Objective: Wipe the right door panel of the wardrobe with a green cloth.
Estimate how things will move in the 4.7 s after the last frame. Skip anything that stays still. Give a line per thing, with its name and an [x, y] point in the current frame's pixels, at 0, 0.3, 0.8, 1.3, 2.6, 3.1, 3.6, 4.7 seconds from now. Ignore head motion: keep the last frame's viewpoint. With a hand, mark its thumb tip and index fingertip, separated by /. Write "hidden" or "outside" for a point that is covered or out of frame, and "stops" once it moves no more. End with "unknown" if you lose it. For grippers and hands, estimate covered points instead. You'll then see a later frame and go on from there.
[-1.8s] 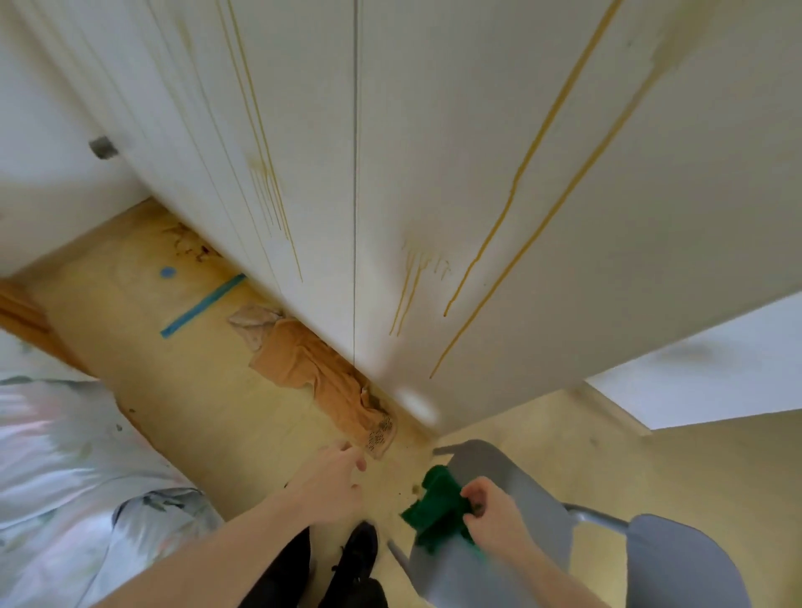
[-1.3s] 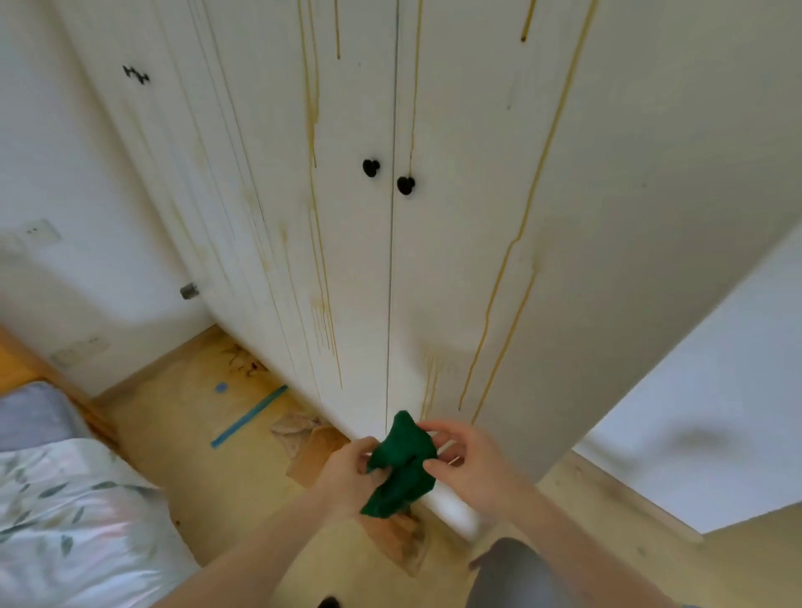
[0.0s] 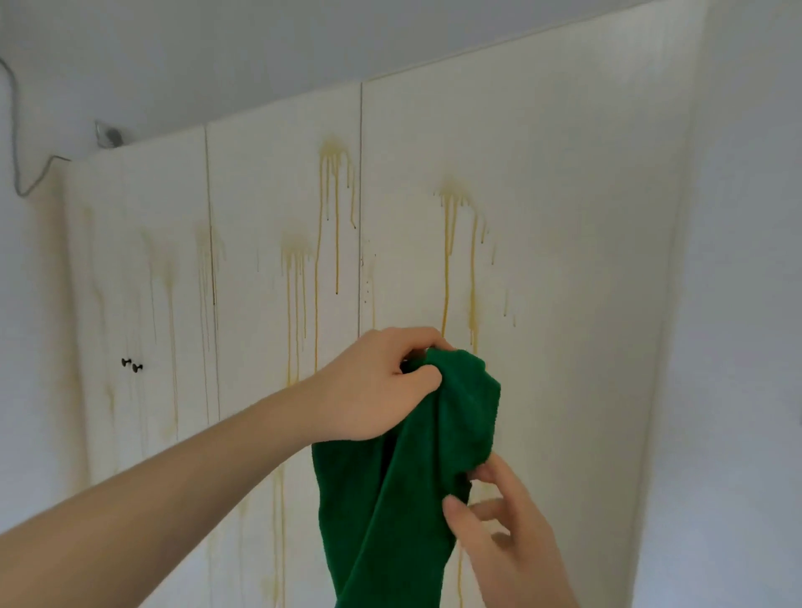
green cloth: [401, 470] [433, 368] [425, 303] [564, 229] [433, 204] [453, 215] [568, 195] [516, 216]
left hand: [436, 367]/[466, 371] [517, 262]/[548, 257] [471, 131]/[487, 138] [440, 63]/[455, 65] [371, 67]/[395, 68] [369, 71]/[396, 70] [368, 82]/[397, 73] [370, 82]/[397, 66]
right hand: [441, 499]/[456, 447] [445, 339]/[437, 336] [429, 292]/[502, 222] [524, 167]/[560, 120] [403, 169]/[389, 144] [444, 178]/[421, 138] [550, 123]/[537, 74] [494, 159]/[504, 102]

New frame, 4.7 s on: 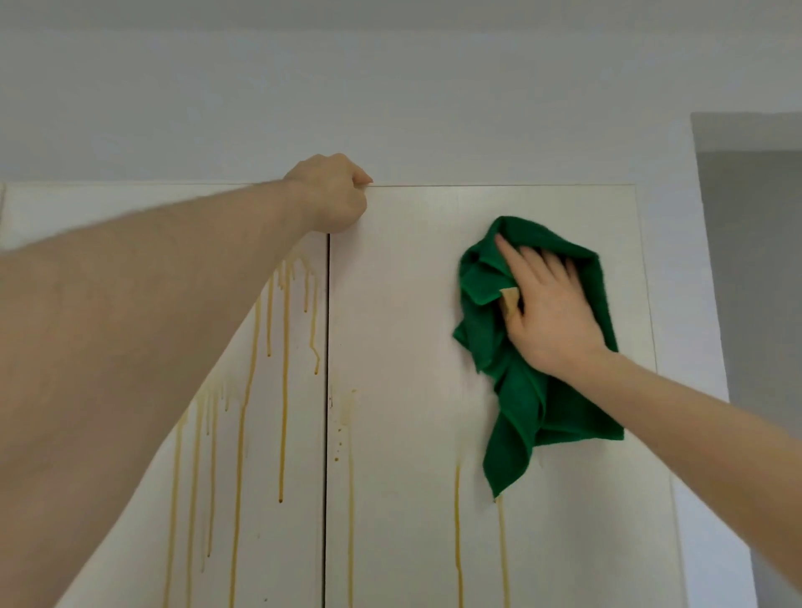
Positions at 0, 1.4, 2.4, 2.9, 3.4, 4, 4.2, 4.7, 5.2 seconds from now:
green cloth: [533, 345] [493, 364] [376, 411] [478, 398] [583, 361] [361, 436] [387, 440] [571, 400] [552, 417]
left hand: [348, 189]/[369, 179] [341, 196]/[365, 176] [341, 202]/[365, 173] [341, 201]/[362, 187] [341, 206]/[362, 194] [343, 199]/[368, 174] [345, 197]/[366, 178] [345, 208]/[362, 188] [377, 259]/[361, 178]
right hand: [505, 288]/[506, 236] [469, 313]/[466, 255] [351, 378]/[337, 311] [450, 345]/[460, 283] [559, 298]/[582, 234] [337, 401]/[331, 325] [355, 392]/[353, 324] [550, 348]/[572, 285] [489, 374]/[488, 298]

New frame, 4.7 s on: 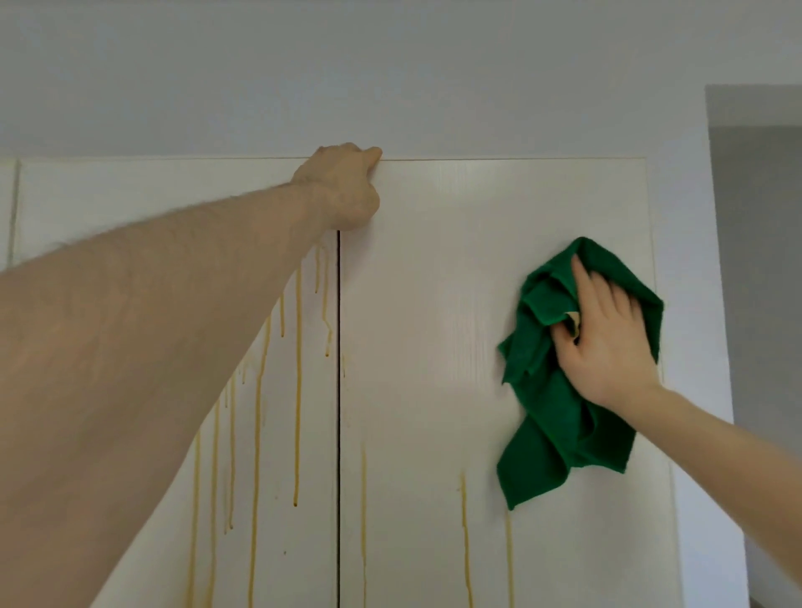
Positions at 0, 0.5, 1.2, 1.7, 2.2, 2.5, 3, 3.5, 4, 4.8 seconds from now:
green cloth: [576, 370] [559, 383] [404, 449] [563, 430] [571, 431] [401, 480] [463, 504] [650, 485] [401, 569] [558, 599]
left hand: [356, 182]/[371, 162] [387, 233]/[372, 150] [391, 246]/[373, 154] [392, 245]/[373, 154] [389, 298]/[379, 211] [387, 305]/[379, 211] [384, 303]/[376, 211] [385, 304]/[379, 215] [382, 363]/[398, 275] [366, 367]/[398, 291]
right hand: [558, 320]/[581, 259] [498, 343]/[499, 270] [384, 418]/[379, 346] [541, 389]/[559, 322] [523, 399]/[517, 332] [377, 438]/[357, 367] [457, 478]/[433, 397] [629, 439]/[626, 366] [383, 533]/[355, 452] [549, 566]/[526, 484]

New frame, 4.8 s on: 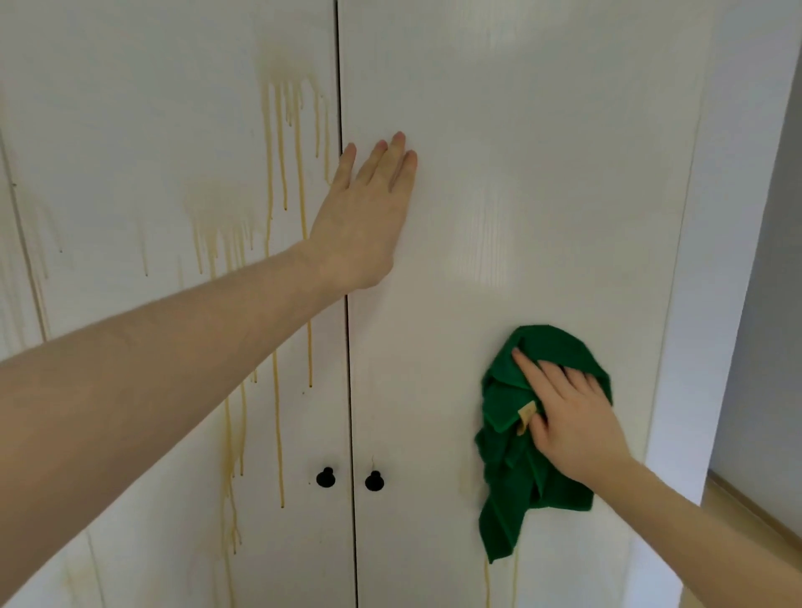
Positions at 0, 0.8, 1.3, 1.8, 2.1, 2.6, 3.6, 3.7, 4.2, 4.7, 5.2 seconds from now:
green cloth: [536, 432] [504, 440] [422, 398] [408, 396] [499, 426] [545, 441] [552, 504] [584, 505] [466, 512] [440, 532] [609, 539]
left hand: [370, 232]/[403, 147] [522, 456]/[488, 379] [378, 348]/[370, 329] [430, 385]/[413, 351] [523, 431]/[525, 382] [525, 443]/[540, 390] [568, 505]/[568, 450] [596, 517]/[604, 461] [442, 514]/[428, 456] [469, 511]/[420, 505] [600, 532]/[592, 495]
right hand: [532, 409]/[521, 346] [501, 393]/[485, 350] [584, 366]/[585, 317] [613, 346]/[595, 323] [624, 338]/[594, 323] [622, 342]/[593, 326] [619, 342]/[592, 329] [618, 345]/[591, 330] [618, 374]/[592, 355] [612, 370]/[585, 358] [612, 371]/[586, 362]

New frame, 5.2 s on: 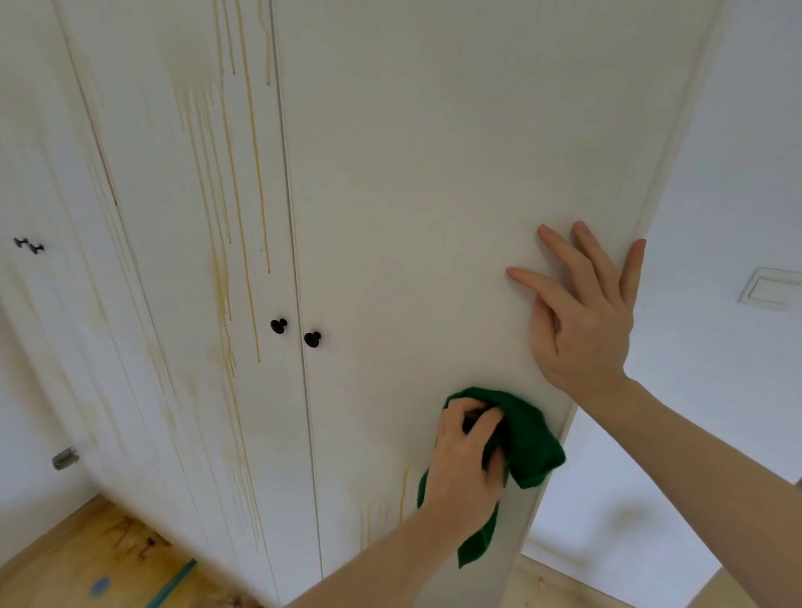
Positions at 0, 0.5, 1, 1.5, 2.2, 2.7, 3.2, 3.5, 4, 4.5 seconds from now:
green cloth: [499, 451] [323, 390] [386, 433] [536, 507] [322, 405] [409, 476] [467, 518] [351, 431] [328, 433] [450, 501]
left hand: [496, 444]/[500, 409] [309, 384]/[296, 356] [366, 432]/[366, 400] [510, 494]/[520, 474] [312, 418]/[311, 395] [402, 482]/[402, 461] [444, 503]/[453, 485] [331, 430]/[333, 405] [325, 437]/[317, 411] [450, 515]/[446, 479]
right hand: [552, 283]/[521, 266] [552, 299]/[520, 277] [552, 299]/[516, 281] [552, 303]/[516, 285] [527, 373]/[516, 339] [525, 371]/[508, 342] stops

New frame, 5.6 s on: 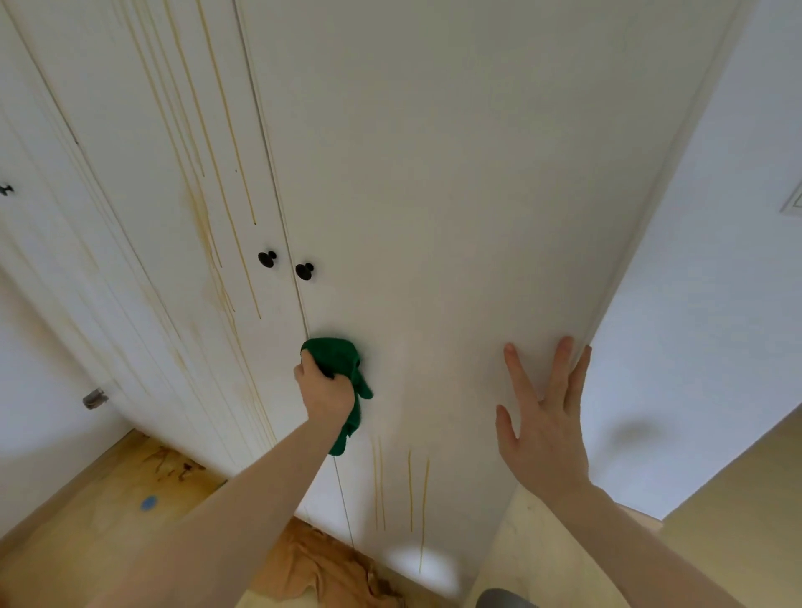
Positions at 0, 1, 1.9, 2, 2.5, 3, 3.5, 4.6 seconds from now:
green cloth: [338, 379] [414, 443] [344, 410] [352, 421] [469, 487] [438, 448] [474, 475] [457, 485]
left hand: [331, 383]/[321, 358] [405, 433]/[407, 408] [332, 416]/[340, 397] [341, 423]/[350, 410] [436, 469]/[447, 459] [419, 449]/[436, 435] [360, 399]/[382, 395] [331, 401]/[356, 401]
right hand: [504, 405]/[517, 344] [527, 416]/[518, 349] [491, 405]/[515, 350] [493, 405]/[516, 351] [521, 444]/[527, 379] [427, 486]/[459, 462] [486, 494]/[498, 477] [447, 510]/[467, 490]

